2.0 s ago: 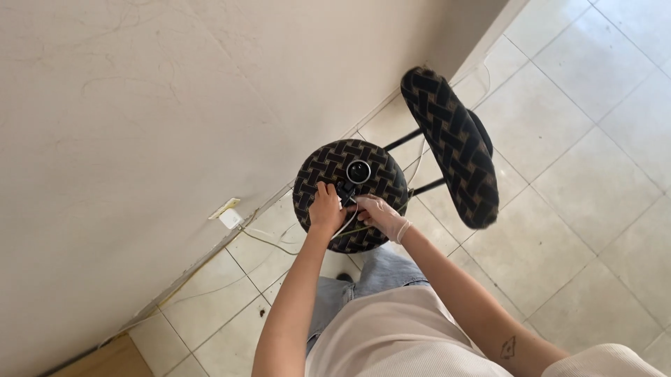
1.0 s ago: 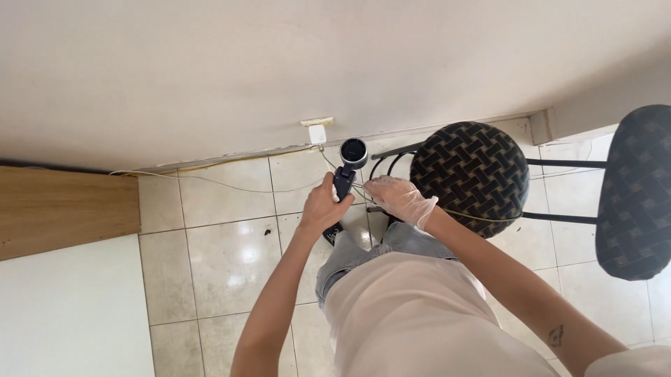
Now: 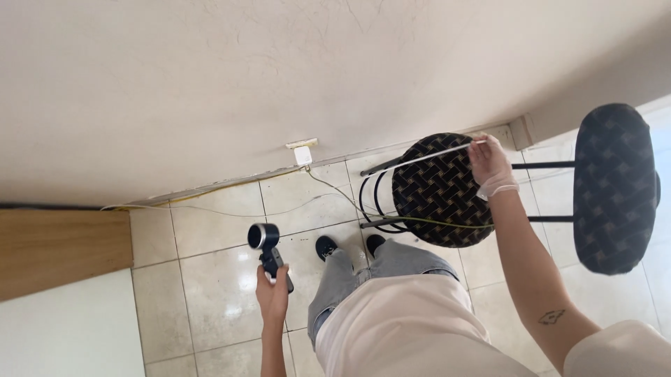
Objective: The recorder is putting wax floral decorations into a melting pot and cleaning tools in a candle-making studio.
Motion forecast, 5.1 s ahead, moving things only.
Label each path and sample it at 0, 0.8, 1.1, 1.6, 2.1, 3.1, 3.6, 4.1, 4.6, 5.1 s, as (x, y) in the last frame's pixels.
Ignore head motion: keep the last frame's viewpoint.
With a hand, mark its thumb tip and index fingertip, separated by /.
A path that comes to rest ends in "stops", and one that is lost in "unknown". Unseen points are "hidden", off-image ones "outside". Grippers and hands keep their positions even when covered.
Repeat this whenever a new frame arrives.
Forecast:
black handheld fan: (268, 252) (344, 305) (328, 337) outside outside outside outside outside outside outside
white charging cable: (425, 158) (384, 186) (343, 171) (303, 220) hidden hidden hidden hidden hidden hidden
small white wad: (270, 278) (350, 329) (341, 358) outside outside outside outside outside outside outside
left hand: (285, 266)/(270, 264) (360, 314)/(349, 318) (349, 341)/(343, 347) outside outside outside outside outside outside outside
right hand: (488, 134)/(484, 137) (400, 166)/(398, 170) (366, 156)/(370, 159) (339, 230)/(338, 223) (270, 312)/(270, 304) outside outside outside outside outside

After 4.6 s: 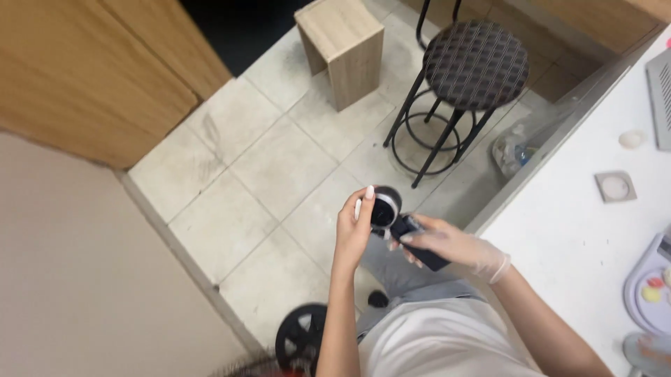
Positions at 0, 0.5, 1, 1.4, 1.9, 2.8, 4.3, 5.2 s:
black handheld fan: (399, 222) (444, 78) (523, 42) (628, 109) outside outside outside outside
small white wad: (358, 208) (417, 53) (531, 8) (632, 71) outside outside hidden hidden
left hand: (369, 192)/(376, 191) (441, 42)/(436, 58) outside/(547, 20) (654, 67)/(662, 87) outside outside outside outside
right hand: (406, 239)/(393, 236) (445, 76)/(432, 82) (524, 44)/(507, 48) (625, 109)/(626, 122) outside outside outside outside

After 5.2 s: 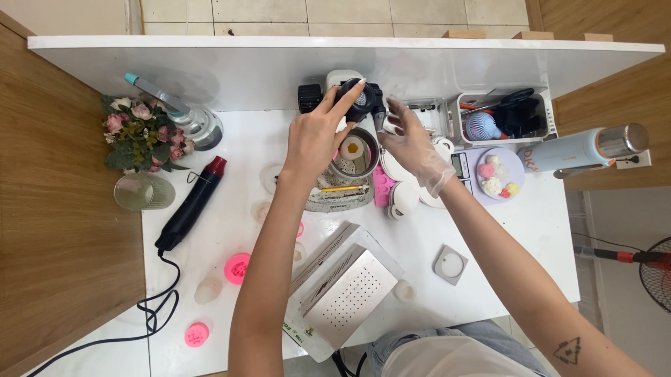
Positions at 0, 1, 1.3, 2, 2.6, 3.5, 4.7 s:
small white wad: hidden (318, 263) (376, 346) outside outside outside outside
left hand: (352, 123)/(359, 80) (343, 241)/(323, 223) (397, 321)/(383, 308) (444, 369)/(436, 366) outside outside outside
right hand: (379, 135)/(390, 100) (458, 227)/(461, 192) (489, 242)/(484, 206) (504, 309)/(479, 292) (421, 331)/(401, 312) outside outside

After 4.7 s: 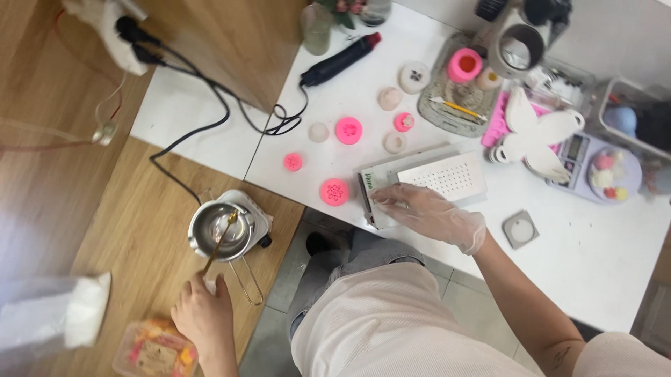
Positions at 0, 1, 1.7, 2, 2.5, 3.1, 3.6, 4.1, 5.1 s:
small white wad: (210, 286) outside outside outside outside outside outside outside outside
clear plastic lid with brown label: (157, 353) (157, 353) (157, 353) (160, 352) (162, 352) outside outside outside outside
left hand: (220, 276)/(202, 274) outside outside outside outside outside outside outside outside
right hand: (385, 209)/(374, 197) (235, 359)/(229, 340) (141, 358)/(155, 342) (147, 356)/(159, 333) (151, 355)/(156, 345) outside outside outside (135, 368)/(133, 360)

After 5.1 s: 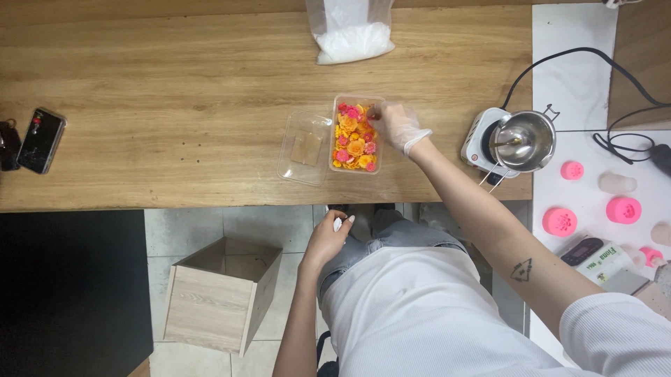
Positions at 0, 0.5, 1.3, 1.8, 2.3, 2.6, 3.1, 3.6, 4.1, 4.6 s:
small white wad: (338, 224) (330, 227) (331, 226) (340, 220) (377, 213) (390, 215) (391, 217) (378, 221) (354, 223) (360, 222)
pink wax flower: hidden hidden hidden (375, 110) (461, 133) (527, 144) (532, 150) (509, 155) stops
pink wax flower: (352, 112) (352, 112) (352, 115) hidden hidden hidden hidden (508, 142) stops
left hand: (351, 218)/(343, 218) (343, 221)/(336, 222) (344, 219)/(338, 220) (354, 216)/(347, 216) (394, 214)/(382, 212) (407, 219)/(395, 212) (409, 221)/(395, 215) (394, 221)/(382, 217) (368, 220)/(359, 216) (375, 218)/(367, 214)
right hand: (371, 122)/(369, 115) (354, 118)/(353, 101) (353, 124)/(350, 105) (374, 116)/(366, 106) (472, 117)/(447, 106) (534, 136)/(520, 110) (535, 153)/(533, 143) (523, 127)/(525, 119) (359, 108)/(350, 99) (356, 107)/(357, 108)

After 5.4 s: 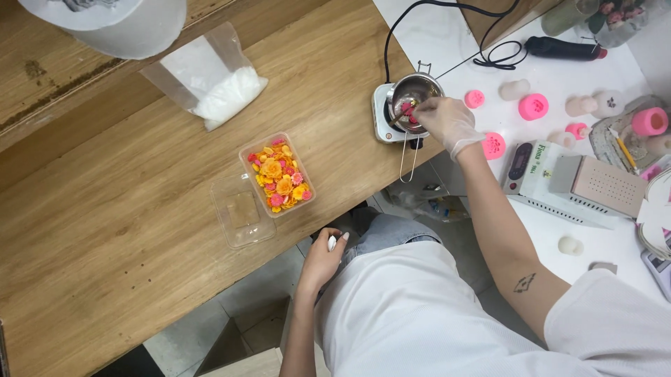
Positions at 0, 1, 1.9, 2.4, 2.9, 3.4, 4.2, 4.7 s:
small white wad: (331, 243) (317, 266) (313, 267) (343, 247) (350, 247) (331, 253) (320, 252) (322, 251)
left hand: (345, 236)/(337, 234) (326, 255)/(320, 255) (323, 256)/(318, 256) (356, 240)/(349, 238) (362, 241)/(354, 239) (342, 244)/(334, 244) (328, 243)/(321, 244) (330, 241)/(323, 243)
right hand: (417, 114)/(420, 113) (257, 166)/(262, 161) (274, 131)/(282, 129) (439, 97)/(436, 94) (418, 90)/(415, 91) (284, 204)/(269, 192) (282, 186)/(253, 168) (280, 185)/(284, 174)

